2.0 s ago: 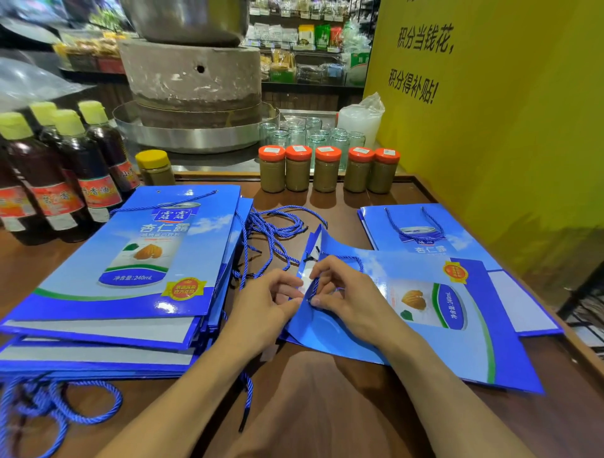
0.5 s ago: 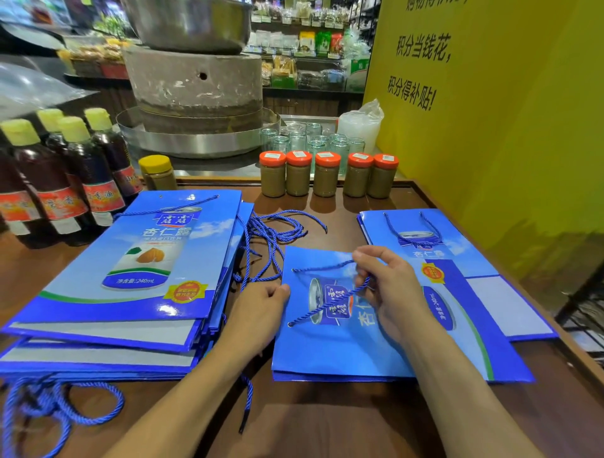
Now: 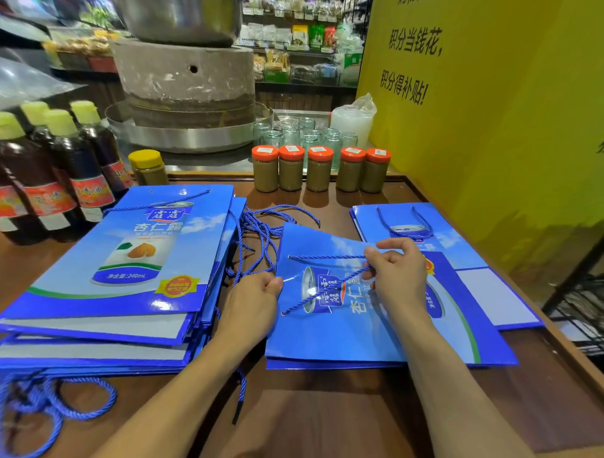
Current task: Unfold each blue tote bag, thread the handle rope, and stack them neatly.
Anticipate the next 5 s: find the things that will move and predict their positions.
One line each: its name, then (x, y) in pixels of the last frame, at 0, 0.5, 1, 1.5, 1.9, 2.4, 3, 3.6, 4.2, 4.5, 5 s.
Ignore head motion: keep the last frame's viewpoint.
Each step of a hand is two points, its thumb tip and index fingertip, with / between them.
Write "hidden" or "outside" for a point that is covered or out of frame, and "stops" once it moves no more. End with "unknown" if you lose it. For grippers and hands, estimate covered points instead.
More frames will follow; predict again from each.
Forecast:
blue paper tote bag: (377, 307) (384, 315) (397, 316) (405, 259) (390, 323) (388, 315) (391, 326) (385, 330) (394, 334) (392, 333) (399, 333)
left hand: (276, 276)/(263, 297) (320, 304)/(307, 282) (320, 377)/(315, 322) (279, 206)/(273, 222) (295, 281)/(296, 266) (300, 283)/(286, 274) (294, 284)/(282, 273) (291, 288)/(286, 271) (296, 293)/(276, 274) (295, 294)/(270, 281) (304, 302)/(283, 288)
right hand: (371, 245)/(380, 246) (397, 271)/(408, 274) (480, 381)/(492, 328) (503, 267)/(513, 255) (479, 311)/(499, 332) (360, 363)/(365, 354) (301, 435)/(294, 443) (353, 235)/(356, 244) (308, 281)/(310, 275) (304, 285)/(308, 279) (309, 288)/(294, 271)

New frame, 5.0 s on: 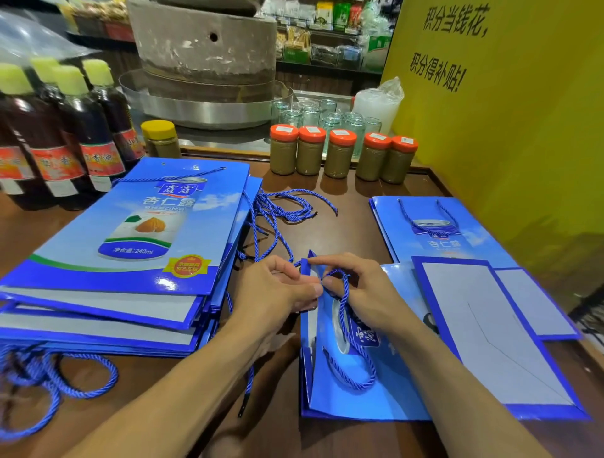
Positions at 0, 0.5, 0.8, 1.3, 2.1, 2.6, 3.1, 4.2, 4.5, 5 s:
blue paper tote bag: (423, 335) (426, 337) (424, 339) (422, 340) (416, 341) (417, 343) (420, 352) (361, 253) (348, 304) (344, 305)
left hand: (320, 293)/(298, 277) (321, 288)/(322, 285) (310, 286)/(314, 292) (313, 273)/(305, 291) (302, 285)/(304, 275) (312, 274)/(303, 250) (323, 280)/(305, 285) (310, 289)/(293, 266) (307, 350)/(277, 314) (338, 333)/(316, 297)
right hand: (325, 279)/(311, 259) (326, 285)/(322, 268) (329, 273)/(319, 269) (335, 260)/(319, 258) (395, 274)/(388, 269) (458, 313)/(469, 324) (416, 410)/(460, 376) (419, 300)/(428, 269) (400, 350)/(420, 327) (378, 331)/(384, 292)

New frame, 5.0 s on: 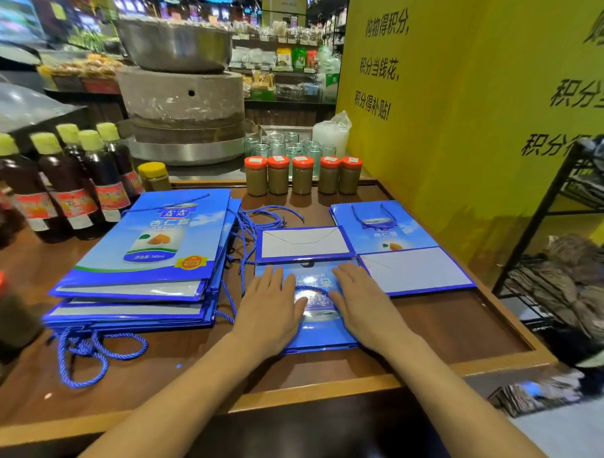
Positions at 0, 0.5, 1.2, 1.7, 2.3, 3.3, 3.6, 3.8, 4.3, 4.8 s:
blue paper tote bag: (308, 279) (307, 282) (306, 291) (299, 282) (348, 216) (392, 238) (392, 236) (392, 235) (388, 230) (388, 230)
left hand: (304, 296)/(289, 278) (304, 313)/(293, 279) (230, 317)/(270, 295) (242, 302)/(232, 279) (318, 258)/(299, 233) (405, 288)/(380, 262) (401, 284)/(377, 265) (399, 282)/(376, 264) (344, 231)/(329, 229) (131, 253)/(100, 253)
right hand: (332, 292)/(336, 267) (324, 307)/(331, 282) (369, 309)/(371, 303) (353, 304)/(359, 284) (400, 247)/(406, 222) (442, 264)/(440, 258) (432, 289)/(438, 256) (434, 287)/(439, 253) (409, 236)/(412, 237) (236, 240)/(246, 245)

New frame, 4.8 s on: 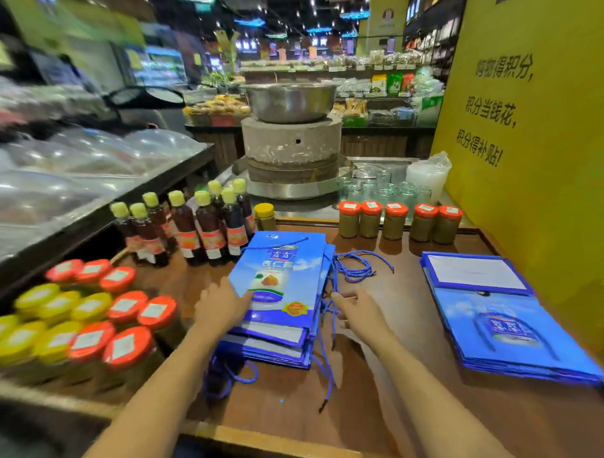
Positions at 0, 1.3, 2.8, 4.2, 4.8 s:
blue paper tote bag: (272, 277) (362, 342) (453, 374) (444, 355) (439, 355)
left hand: (251, 293)/(228, 288) (280, 277)/(284, 278) (341, 287)/(349, 301) (358, 327)/(349, 308) (342, 317)/(326, 315)
right hand: (333, 294)/(340, 298) (430, 334)/(420, 311) (532, 375)/(512, 350) (403, 304)/(405, 306) (395, 319)/(396, 320)

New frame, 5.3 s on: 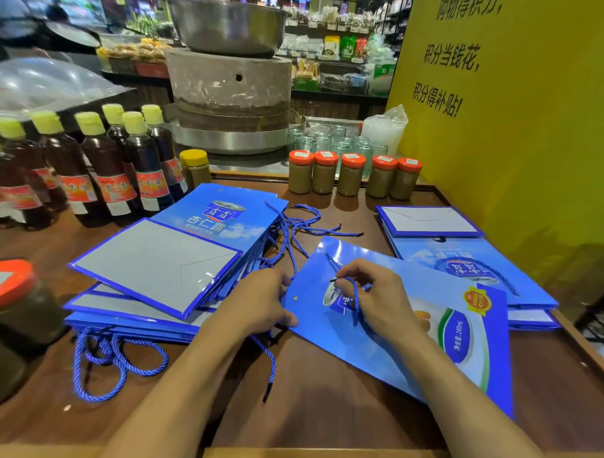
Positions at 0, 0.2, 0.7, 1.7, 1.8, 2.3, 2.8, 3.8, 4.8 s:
blue paper tote bag: (401, 316) (416, 317) (420, 319) (432, 315) (433, 315) (429, 312) (430, 315) (429, 322) (408, 329)
left hand: (296, 321)/(287, 284) (292, 320)/(294, 293) (298, 311)/(302, 298) (314, 300)/(328, 292) (314, 288)/(326, 290) (324, 288)/(327, 289) (314, 287)/(314, 294) (319, 280)/(305, 298) (311, 285)/(289, 293)
right hand: (337, 283)/(338, 281) (326, 287)/(325, 286) (325, 294)/(326, 291) (334, 289)/(330, 270) (335, 290)/(337, 278) (330, 297)/(337, 282) (332, 290)/(329, 283) (337, 284)/(324, 283) (345, 296)/(368, 296)

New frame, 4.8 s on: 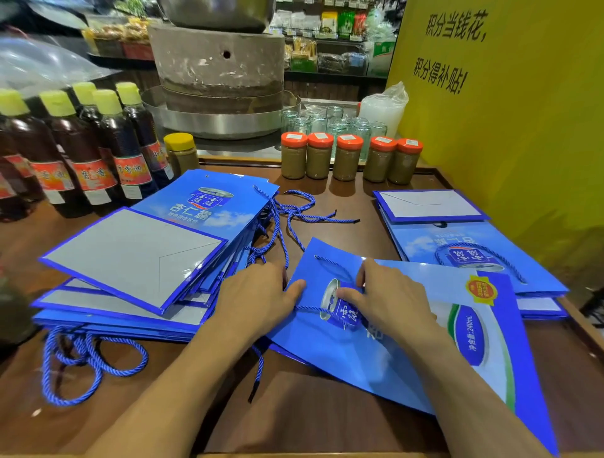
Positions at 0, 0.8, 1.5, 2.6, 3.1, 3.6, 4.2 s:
blue paper tote bag: (406, 321) (398, 314) (410, 329) (350, 286) (324, 283) (334, 317) (334, 292)
left hand: (302, 276)/(279, 285) (291, 269)/(281, 279) (315, 361)/(318, 312) (259, 266)/(272, 283) (256, 301)/(250, 284) (282, 340)/(274, 316) (283, 357)/(275, 325)
right hand: (339, 286)/(364, 287) (369, 268)/(371, 264) (516, 339)/(527, 327) (389, 331)/(375, 321) (479, 376)/(439, 341) (363, 296)/(372, 281) (308, 318)/(313, 305)

